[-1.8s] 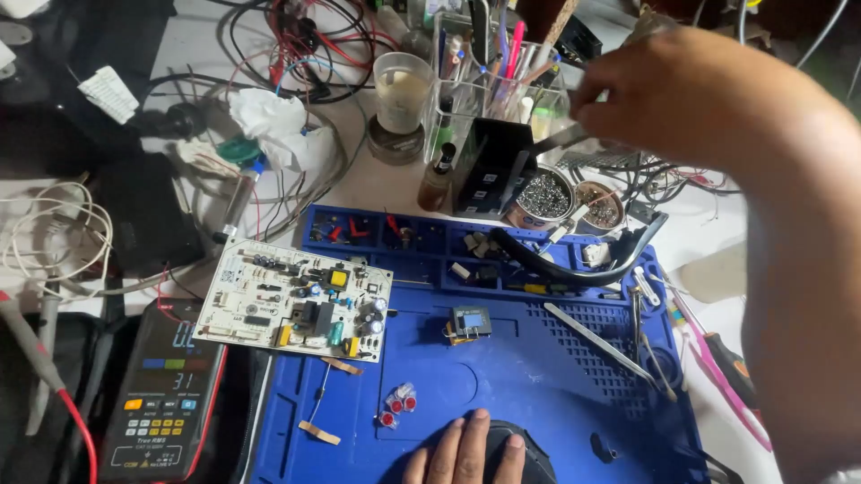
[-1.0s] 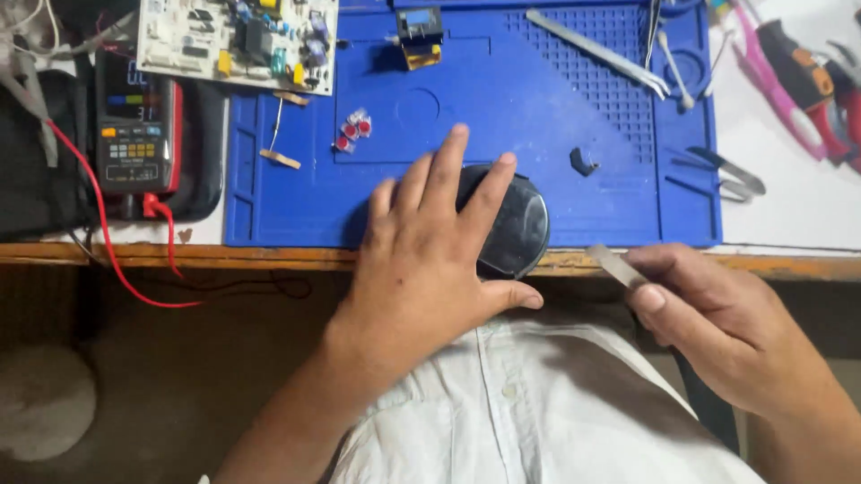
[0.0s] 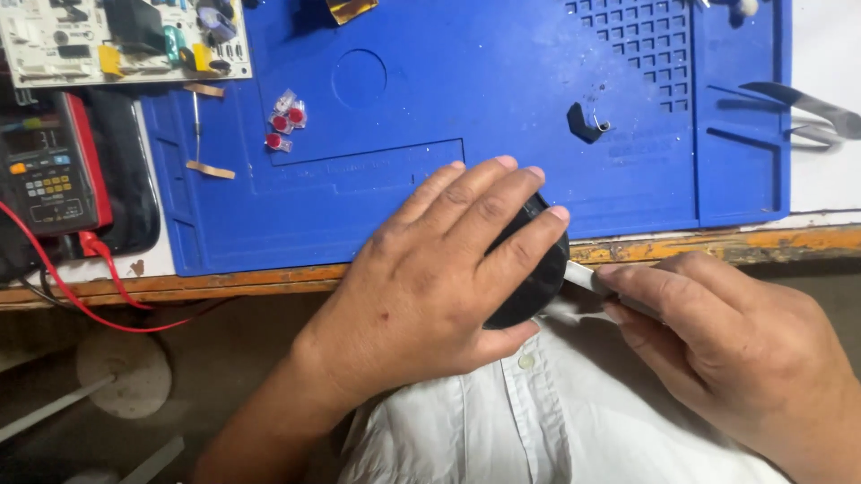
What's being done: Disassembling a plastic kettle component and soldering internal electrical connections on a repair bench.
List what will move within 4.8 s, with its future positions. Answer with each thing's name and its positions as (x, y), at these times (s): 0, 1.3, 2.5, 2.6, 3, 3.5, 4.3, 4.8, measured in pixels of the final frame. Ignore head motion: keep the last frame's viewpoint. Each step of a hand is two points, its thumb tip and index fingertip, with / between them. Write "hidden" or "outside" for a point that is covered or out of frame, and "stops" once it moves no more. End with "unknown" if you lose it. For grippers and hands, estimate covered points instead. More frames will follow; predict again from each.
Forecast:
flat metal pry tool: (592, 281) (581, 273) (565, 295) (563, 295) (620, 306) (566, 289) (569, 274) (562, 254)
left hand: (540, 322)/(557, 216) (543, 334)/(558, 217) (567, 317)/(542, 188) (574, 331)/(541, 186) (547, 331)/(550, 205) (559, 329)/(552, 209) (560, 306)/(549, 198) (551, 331)/(544, 205)
right hand: (617, 316)/(616, 274) (601, 289)/(603, 278) (577, 305)/(597, 288) (577, 315)/(599, 300) (638, 332)/(650, 310) (599, 319)/(613, 326) (583, 288)/(603, 307) (584, 276)/(604, 280)

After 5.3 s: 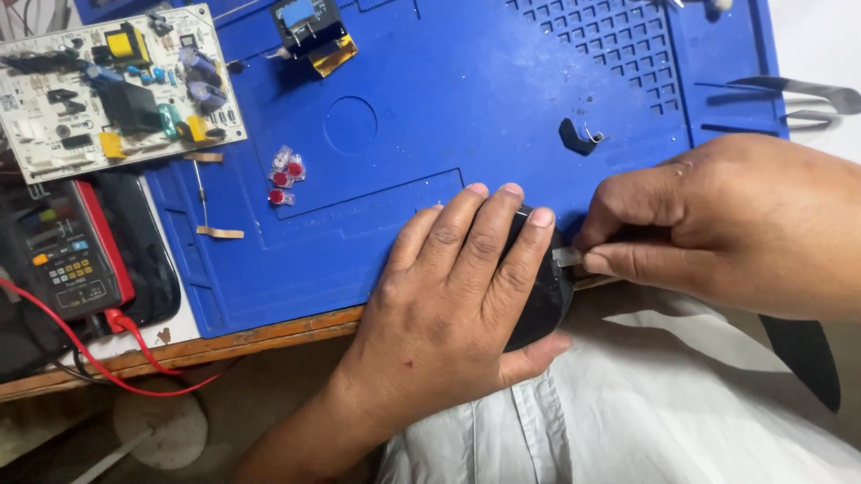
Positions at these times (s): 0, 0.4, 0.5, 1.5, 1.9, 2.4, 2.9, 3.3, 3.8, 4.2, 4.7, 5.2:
round black plastic kettle lid: (518, 280) (525, 274) (528, 276) (557, 283) (546, 274) (547, 274) (544, 270) (530, 281) (522, 274) (521, 275) (542, 276) (550, 263)
flat metal pry tool: (568, 257) (575, 271) (572, 272) (589, 303) (595, 305) (611, 310) (608, 308) (624, 319) (623, 317) (628, 304) (615, 302) (655, 290)
left hand: (578, 336)/(542, 215) (582, 332)/(544, 218) (584, 337)/(547, 217) (614, 341)/(574, 223) (602, 325)/(565, 222) (606, 325)/(568, 219) (598, 318)/(564, 215) (584, 321)/(564, 231) (573, 311)/(557, 227) (574, 317)/(560, 229) (611, 324)/(559, 215) (572, 369)/(590, 210)
right hand: (596, 265)/(594, 267) (601, 296)/(610, 277) (603, 298)/(597, 272) (641, 324)/(637, 311) (630, 311)/(636, 309) (631, 332)/(672, 347) (619, 311)/(661, 364) (627, 331)/(670, 369) (615, 309)/(664, 372) (617, 303)/(666, 362) (632, 319)/(687, 365) (685, 316)/(692, 360)

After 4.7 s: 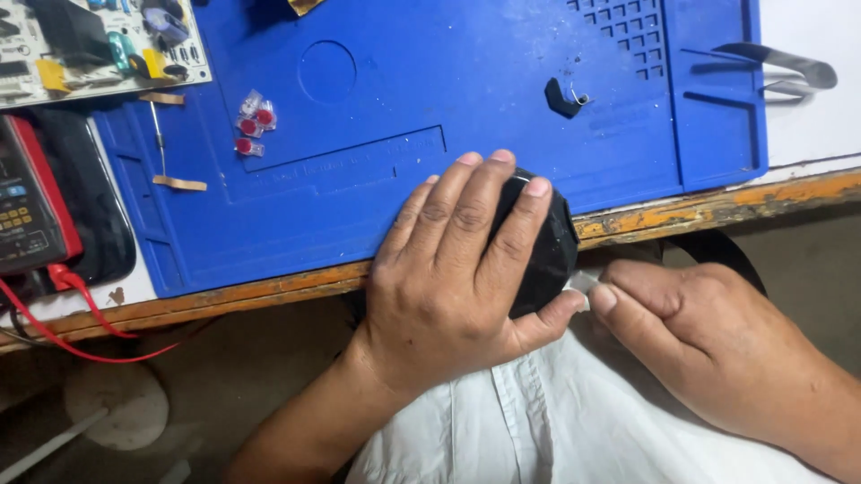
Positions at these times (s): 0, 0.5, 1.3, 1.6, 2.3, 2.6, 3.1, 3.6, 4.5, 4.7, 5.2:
round black plastic kettle lid: (519, 245) (528, 234) (523, 234) (511, 228) (441, 172) (411, 115) (401, 109) (408, 127) (421, 120) stops
flat metal pry tool: (585, 282) (623, 272) (587, 273) (589, 276) (582, 175) (597, 160) (583, 151) (583, 151) hidden hidden hidden
small black plastic latch with spring: (562, 98) (562, 98) (562, 98) (562, 98) (562, 98) (562, 98) (558, 86) (574, 75) (563, 117) (561, 120) (557, 124)
left hand: (583, 293)/(539, 184) (542, 342)/(569, 180) (578, 312)/(527, 177) (580, 297)/(504, 170) (546, 232)/(393, 131) (514, 158)/(369, 75) (472, 167)/(381, 79) (474, 203)/(386, 95) (493, 201)/(386, 58) (488, 196)/(397, 67) (497, 199)/(409, 103)
right hand: (601, 296)/(648, 342) (650, 295)/(653, 337) (600, 288)/(632, 335) (599, 287)/(649, 338) (629, 173)/(601, 154) (649, 165)/(653, 144) (578, 100)/(578, 76) (600, 86)/(601, 64) (592, 111)/(590, 95) (588, 108)/(591, 100) (586, 110)/(585, 107)

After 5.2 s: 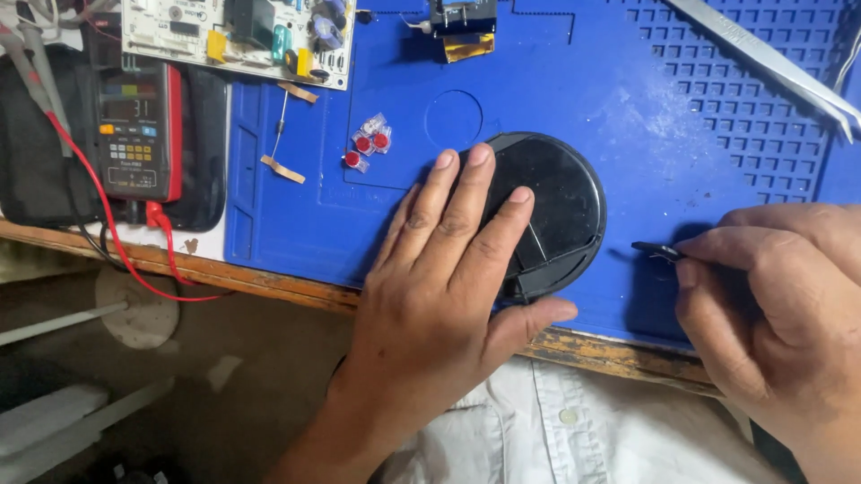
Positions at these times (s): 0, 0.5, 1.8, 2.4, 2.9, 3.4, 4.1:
round black plastic kettle lid: (527, 215) (527, 212) (548, 241) (547, 240) (549, 239) (547, 238) (554, 247)
small black plastic latch with spring: (658, 250) (655, 248) (618, 287) (617, 290) (620, 287) (615, 292) (615, 309)
left hand: (576, 309)/(525, 192) (554, 302)/(527, 201) (616, 325)/(543, 224) (610, 325)/(538, 225) (607, 323)/(541, 224) (600, 324)/(538, 224) (601, 334)/(551, 237)
right hand: (695, 251)/(696, 249) (696, 255)/(695, 240) (626, 290)/(655, 295) (627, 309)/(647, 296) (632, 300)/(655, 293) (627, 311)/(647, 295) (628, 338)/(646, 310)

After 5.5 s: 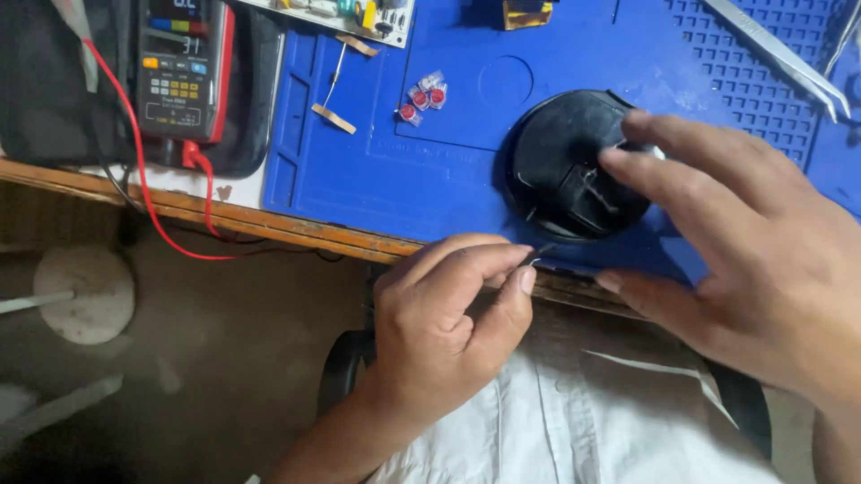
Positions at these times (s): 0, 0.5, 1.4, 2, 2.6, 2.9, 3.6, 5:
round black plastic kettle lid: (581, 164) (589, 219) (601, 218) (615, 221) (615, 184) (617, 185) (626, 198) (640, 200)
small black plastic latch with spring: (537, 255) (541, 278) (597, 263) (632, 257) (635, 224) (625, 234) (621, 245) (648, 220)
left hand: (521, 270)/(524, 251) (521, 296)/(532, 267) (596, 277)/(582, 261) (612, 277)/(614, 254) (614, 238)/(619, 216) (627, 244)/(626, 219) (633, 280)/(658, 190) (641, 225)/(635, 208)
right hand: (606, 279)/(615, 154) (572, 301)/(604, 176) (584, 318)/(600, 185) (601, 340)/(625, 188) (629, 255)/(612, 212) (629, 253)/(612, 234) (656, 254)/(645, 241) (623, 288)/(646, 180)

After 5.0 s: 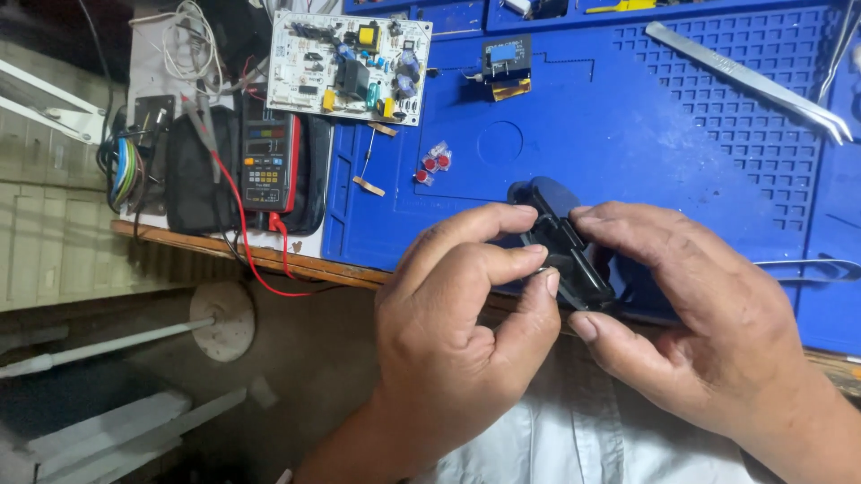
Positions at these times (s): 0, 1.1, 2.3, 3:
small black plastic latch with spring: (545, 268) (554, 270) (557, 281) (563, 289)
left hand: (543, 271)/(531, 260) (543, 277)/(541, 261) (554, 278)/(546, 272) (570, 283)/(558, 278)
right hand: (575, 319)/(585, 227) (575, 335)/(595, 233) (574, 343)/(587, 241) (586, 347)/(603, 238)

